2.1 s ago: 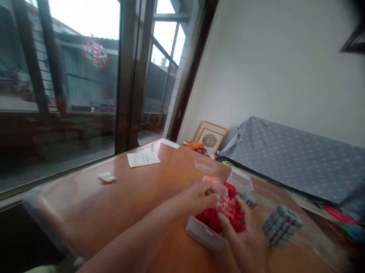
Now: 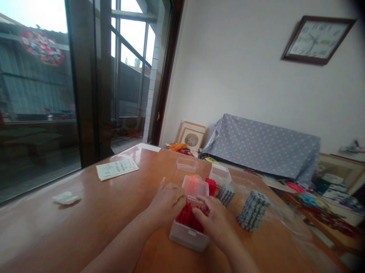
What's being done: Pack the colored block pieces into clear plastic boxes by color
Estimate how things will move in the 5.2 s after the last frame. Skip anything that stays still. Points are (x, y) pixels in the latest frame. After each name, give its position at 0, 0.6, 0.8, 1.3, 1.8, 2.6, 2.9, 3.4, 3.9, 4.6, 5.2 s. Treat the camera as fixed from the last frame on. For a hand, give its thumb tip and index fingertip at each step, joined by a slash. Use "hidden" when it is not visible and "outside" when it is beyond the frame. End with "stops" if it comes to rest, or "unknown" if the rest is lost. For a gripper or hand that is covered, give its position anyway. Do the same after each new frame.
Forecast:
stack of red block pieces: hidden (218, 210) (218, 210) (218, 210) (221, 209) (221, 209) (225, 205) (203, 213) (202, 214) hidden hidden
left hand: (183, 198)/(187, 205) (186, 195)/(187, 204) (186, 192)/(186, 203) (186, 187)/(184, 197) (188, 189)/(184, 199) (189, 190)/(185, 199) (190, 191)/(187, 199) (193, 194)/(191, 204) (195, 202)/(198, 203) (190, 193)/(192, 200) (189, 191)/(190, 201)
right hand: (195, 209)/(195, 199) (221, 201)/(215, 198) (224, 201)/(220, 198) (227, 207)/(228, 199) (217, 213)/(224, 203) (218, 213)/(223, 205) (221, 207)/(227, 199) (198, 218)/(203, 204) (197, 218)/(204, 202) (206, 212)/(200, 209) (231, 201)/(225, 197)

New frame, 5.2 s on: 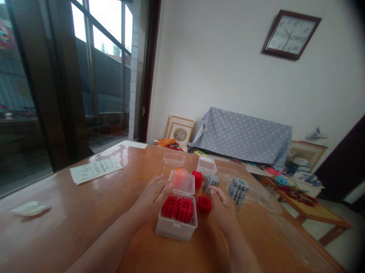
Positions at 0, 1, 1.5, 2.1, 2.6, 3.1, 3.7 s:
stack of red block pieces: (204, 202) (205, 201) (200, 194) (173, 202) (172, 202) (174, 207) (173, 207)
left hand: (171, 186)/(174, 196) (172, 186)/(174, 194) (170, 184)/(171, 195) (166, 180)/(166, 194) (167, 181)/(165, 196) (170, 186)/(171, 197) (170, 187)/(172, 194)
right hand: (213, 191)/(209, 187) (202, 204)/(207, 197) (196, 197)/(202, 188) (167, 206)/(175, 199) (177, 200)/(176, 197) (182, 202)/(177, 206) (180, 206)/(176, 207)

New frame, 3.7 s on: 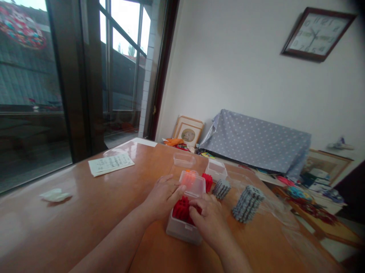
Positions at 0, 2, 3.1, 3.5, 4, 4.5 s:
stack of red block pieces: hidden (214, 205) (202, 204) (197, 206) (197, 209) (196, 210)
left hand: (184, 188)/(184, 195) (185, 184)/(182, 196) (188, 190)/(187, 197) (191, 195)/(192, 200) (193, 200)/(194, 206) (193, 203)/(192, 210)
right hand: (193, 208)/(188, 209) (212, 209)/(219, 198) (199, 208)/(205, 196) (192, 209)/(200, 198) (202, 208)/(200, 200) (201, 208)/(200, 201)

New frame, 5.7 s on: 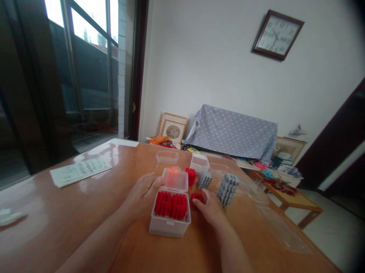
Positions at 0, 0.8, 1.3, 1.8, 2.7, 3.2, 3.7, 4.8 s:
right hand: (195, 200)/(201, 190) (194, 201)/(200, 192) (190, 200)/(200, 189) (189, 201)/(197, 192) (197, 204)/(197, 191) (195, 208)/(194, 194) (194, 209)/(196, 205) (194, 203)/(193, 188)

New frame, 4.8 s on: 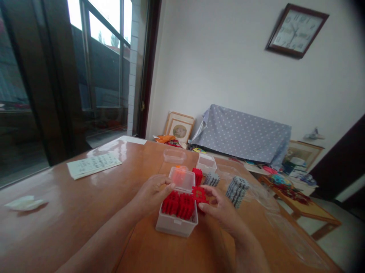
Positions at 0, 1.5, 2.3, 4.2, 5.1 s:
red block piece: (200, 195) (172, 209) (171, 210) hidden hidden
red block piece: hidden hidden hidden (208, 198) (172, 204)
left hand: (174, 184)/(174, 190) (168, 192)/(168, 197) (169, 194)/(169, 201) (172, 185)/(168, 195) (169, 185)/(166, 194)
right hand: (202, 204)/(201, 188) (177, 212)/(174, 219) (180, 211)/(172, 210) (208, 202)/(210, 194) (182, 206)/(178, 204)

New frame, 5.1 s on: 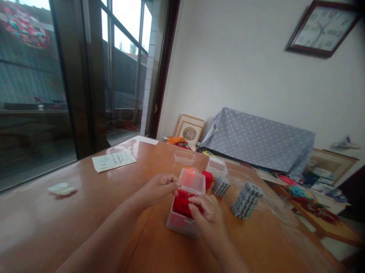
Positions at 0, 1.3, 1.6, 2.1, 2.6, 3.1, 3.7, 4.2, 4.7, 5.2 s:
red block piece: (184, 202) (181, 210) (181, 210) (181, 210) (182, 210) hidden hidden hidden hidden hidden
red block piece: hidden hidden hidden hidden hidden (213, 207) (213, 207) (213, 207) (205, 197) (185, 207)
left hand: (181, 184)/(178, 193) (184, 196)/(182, 203) (184, 196)/(181, 204) (185, 199)/(183, 206) (186, 200)/(183, 206) (186, 199)/(182, 206) (186, 198)/(182, 206) (186, 199)/(182, 206) (186, 198)/(182, 205) (184, 196)/(178, 204)
right hand: (193, 205)/(189, 203) (190, 213)/(185, 216) (190, 214)/(186, 218) (190, 211)/(186, 220) (192, 213)/(189, 222) (220, 195)/(214, 195) unknown

